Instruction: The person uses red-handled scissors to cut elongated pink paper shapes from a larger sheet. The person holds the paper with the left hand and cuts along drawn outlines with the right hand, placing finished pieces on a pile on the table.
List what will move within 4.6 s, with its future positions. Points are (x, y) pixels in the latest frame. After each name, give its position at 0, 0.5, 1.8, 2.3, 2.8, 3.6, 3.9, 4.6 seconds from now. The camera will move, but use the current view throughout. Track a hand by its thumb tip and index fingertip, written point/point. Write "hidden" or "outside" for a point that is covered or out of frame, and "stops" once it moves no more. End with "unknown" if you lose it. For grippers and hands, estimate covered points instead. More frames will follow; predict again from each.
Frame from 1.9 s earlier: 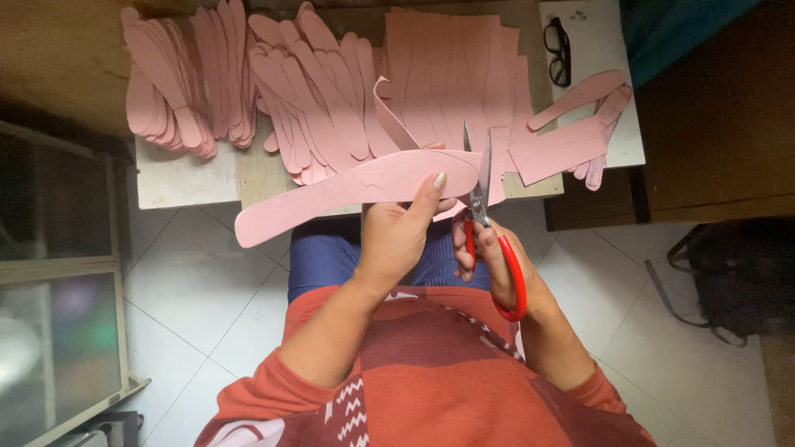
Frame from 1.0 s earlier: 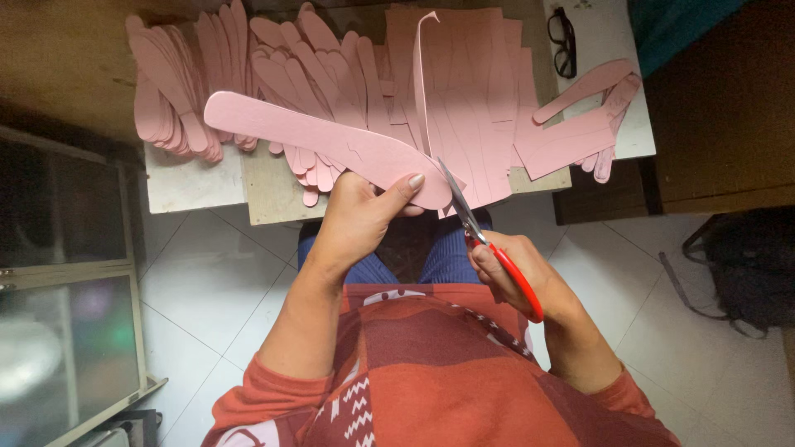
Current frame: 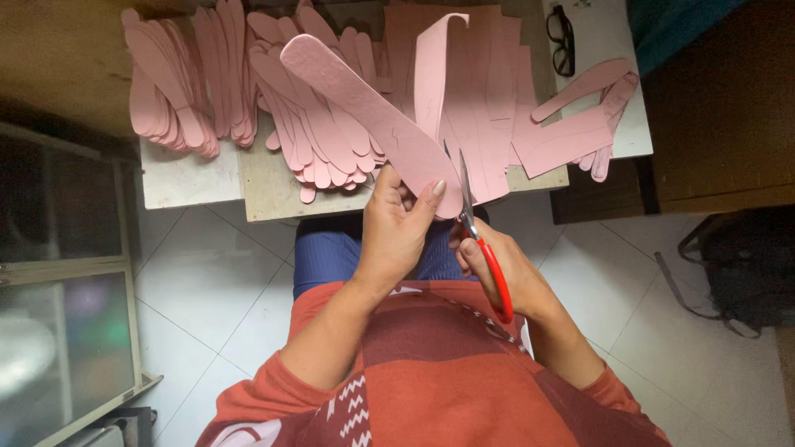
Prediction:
red-handled scissors: (471, 226) (472, 224) (473, 181) (472, 191) (453, 222) (494, 224) (506, 209) (508, 228)
pink insole-shaped paper cutout: (376, 119) (371, 112) (412, 86) (344, 97) (328, 93) stops
pink paper strip with drawn outline: (430, 87) (428, 108) (416, 165) (416, 165) (416, 165) (419, 172) (405, 163) (422, 173)
left hand: (439, 185)/(430, 172) (436, 183)/(428, 162) (442, 149)/(438, 134) (384, 150)/(379, 137) (402, 167)/(384, 142) (428, 179)/(418, 160) (415, 181)/(404, 161) (410, 172)/(392, 143)
right hand: (463, 237)/(454, 243) (467, 235)/(474, 264) (466, 182)/(467, 216) (450, 199)/(469, 219) (444, 241)/(462, 245) (469, 238)/(484, 234) (476, 232)/(485, 225) (466, 255)/(484, 247)

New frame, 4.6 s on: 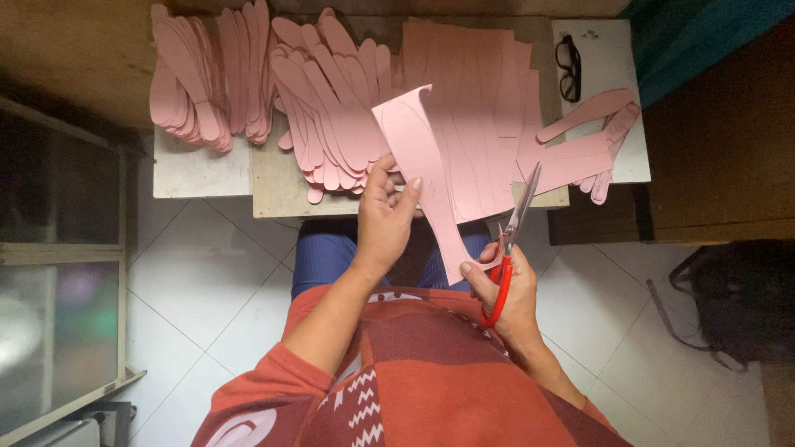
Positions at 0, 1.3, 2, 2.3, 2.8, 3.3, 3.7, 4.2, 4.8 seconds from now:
red-handled scissors: (508, 242) (473, 255) (465, 253) (481, 244) (484, 237) (483, 235) (496, 224) stops
pink paper strip with drawn outline: (429, 183) (442, 250) (430, 246) (448, 258) (447, 253) (433, 252) (439, 260) (422, 255) (408, 254)
left hand: (416, 181)/(401, 151) (442, 215)/(438, 173) (431, 193)/(428, 163) (460, 202)/(459, 173) (461, 196)/(460, 167) (458, 194)/(458, 169) (474, 202)/(480, 178) (465, 206)/(474, 175) (463, 214)/(480, 182)
right hand: (465, 266)/(484, 260) (469, 269)/(443, 255) (460, 266)/(465, 290) (470, 255)/(459, 227) (475, 245)/(468, 263) (478, 242)/(471, 264) (490, 235)/(470, 235) (493, 236)/(467, 232) (498, 239)/(481, 252)

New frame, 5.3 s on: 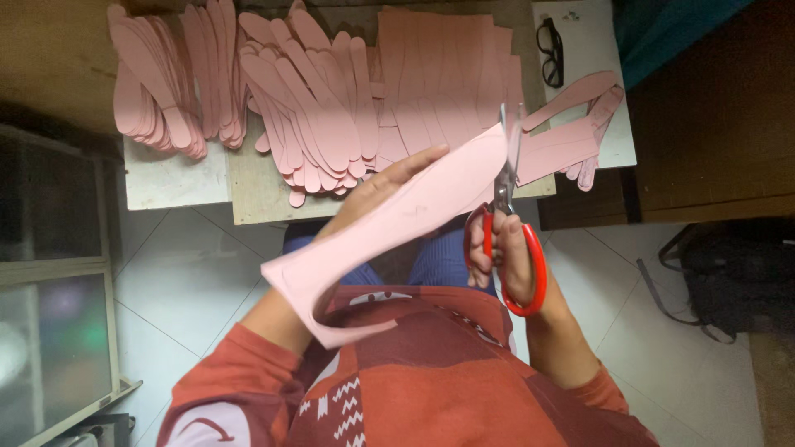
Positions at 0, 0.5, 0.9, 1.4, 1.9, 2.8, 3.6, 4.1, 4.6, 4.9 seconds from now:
red-handled scissors: (504, 205) (482, 216) (476, 219) (469, 225) (458, 235) (462, 241) (458, 249) (462, 248) (463, 245) (459, 254)
pink paper strip with drawn outline: (395, 220) (368, 205) (357, 200) (341, 186) (327, 147) (338, 130) (350, 116) (377, 126) (386, 123) (398, 132)
left hand: (423, 192)/(449, 156) (443, 193)/(461, 202) (428, 198)/(450, 212) (412, 194)/(425, 189) (399, 180)/(386, 163) (432, 198)/(414, 177) (412, 191)/(395, 159) (424, 207)/(414, 177) (408, 189)/(413, 173) (421, 200)/(422, 180)
right hand: (518, 216)/(475, 242) (489, 236)/(443, 217) (489, 250)/(440, 237) (484, 250)/(446, 259) (464, 258)/(456, 277) (472, 263)/(450, 273) (454, 265)/(462, 285) (450, 265)/(447, 265) (462, 259)/(453, 272) (449, 275)/(443, 264)

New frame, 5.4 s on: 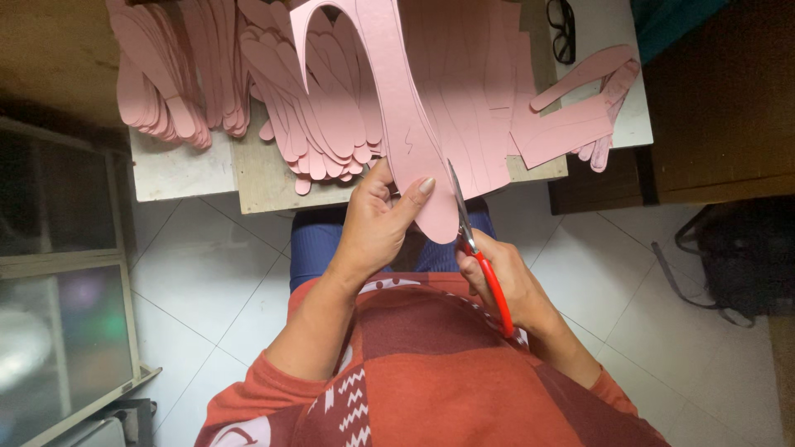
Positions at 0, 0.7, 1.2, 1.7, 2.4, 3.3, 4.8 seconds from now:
red-handled scissors: (470, 240) (472, 236) (479, 238) (477, 238) (478, 244) (484, 243) (473, 211)
pink paper strip with drawn outline: (402, 114) (420, 126) (432, 135) (426, 139) (435, 175) (449, 203) (462, 240)
left hand: (429, 184)/(431, 163) (426, 184)/(413, 141) (437, 194)/(427, 154) (429, 182)/(418, 141) (446, 198)/(428, 145) (445, 196)/(428, 145) (450, 196)/(434, 158)
right hand: (458, 255)/(465, 266) (460, 254)/(453, 248) (465, 245)/(455, 244) (471, 251)/(470, 264) (466, 253)/(450, 235) stops

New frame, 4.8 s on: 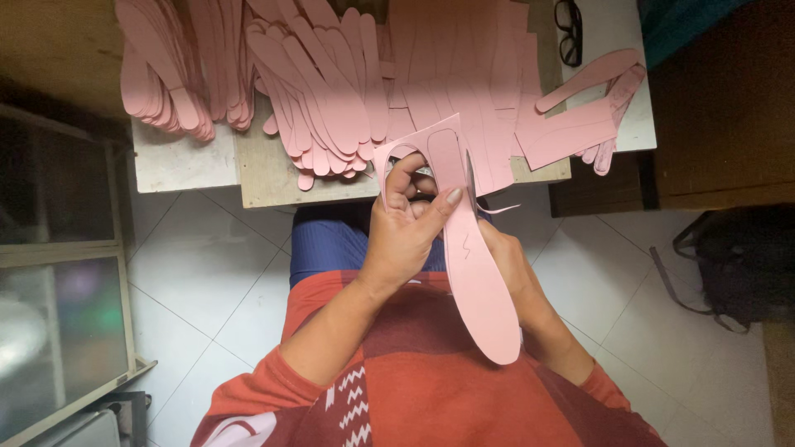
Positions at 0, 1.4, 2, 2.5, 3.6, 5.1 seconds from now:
red-handled scissors: (476, 211) (482, 231) (491, 215) (492, 207) (483, 231) (472, 214)
pink paper strip with drawn outline: (465, 240) (466, 255) (468, 260) (453, 261) (381, 255) (346, 177)
left hand: (454, 196)/(438, 156) (452, 181)/(447, 167) (469, 181)/(464, 163) (474, 181)/(471, 167) (428, 195)/(432, 188) (434, 173)/(430, 142)
right hand: (455, 256)/(454, 237) (459, 240)/(454, 223) (475, 217)/(459, 207) (484, 218)/(462, 182) (483, 250)/(481, 267) (482, 224)/(457, 256)

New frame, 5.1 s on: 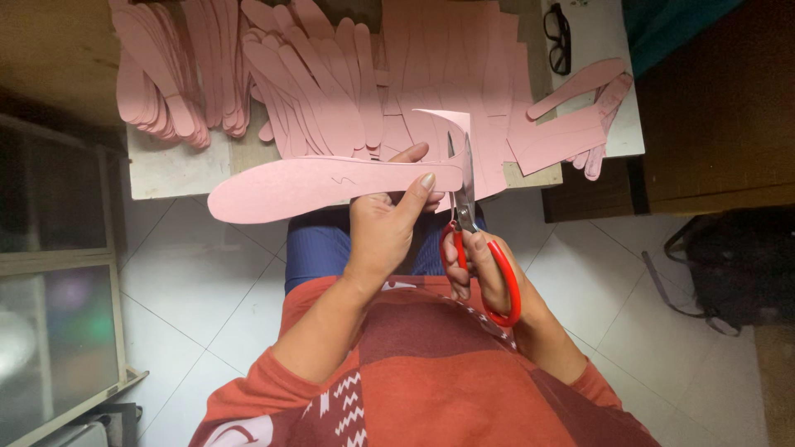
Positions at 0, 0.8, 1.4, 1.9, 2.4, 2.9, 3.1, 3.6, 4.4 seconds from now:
red-handled scissors: (466, 219) (469, 217) (469, 229) (468, 242) (466, 239) (463, 244) (463, 244) (464, 245) (470, 250)
pink paper strip with drawn outline: (342, 183) (338, 155) (340, 125) (355, 114) (371, 104) (397, 123) (393, 121) (390, 125) (409, 147)
left hand: (428, 178)/(425, 148) (447, 190)/(423, 152) (437, 197)/(418, 142) (430, 207)/(419, 140) (415, 174)/(400, 142) (431, 198)/(419, 171) (429, 196)/(417, 169) (416, 178)/(406, 152) (431, 195)/(420, 168)
right hand: (477, 229)/(452, 261) (471, 232)/(438, 224) (468, 241)/(463, 259) (463, 255)/(475, 273) (463, 251)/(476, 276) (458, 260)/(457, 261) (453, 257)/(463, 269) (452, 257)/(471, 277) (454, 252)/(448, 257)

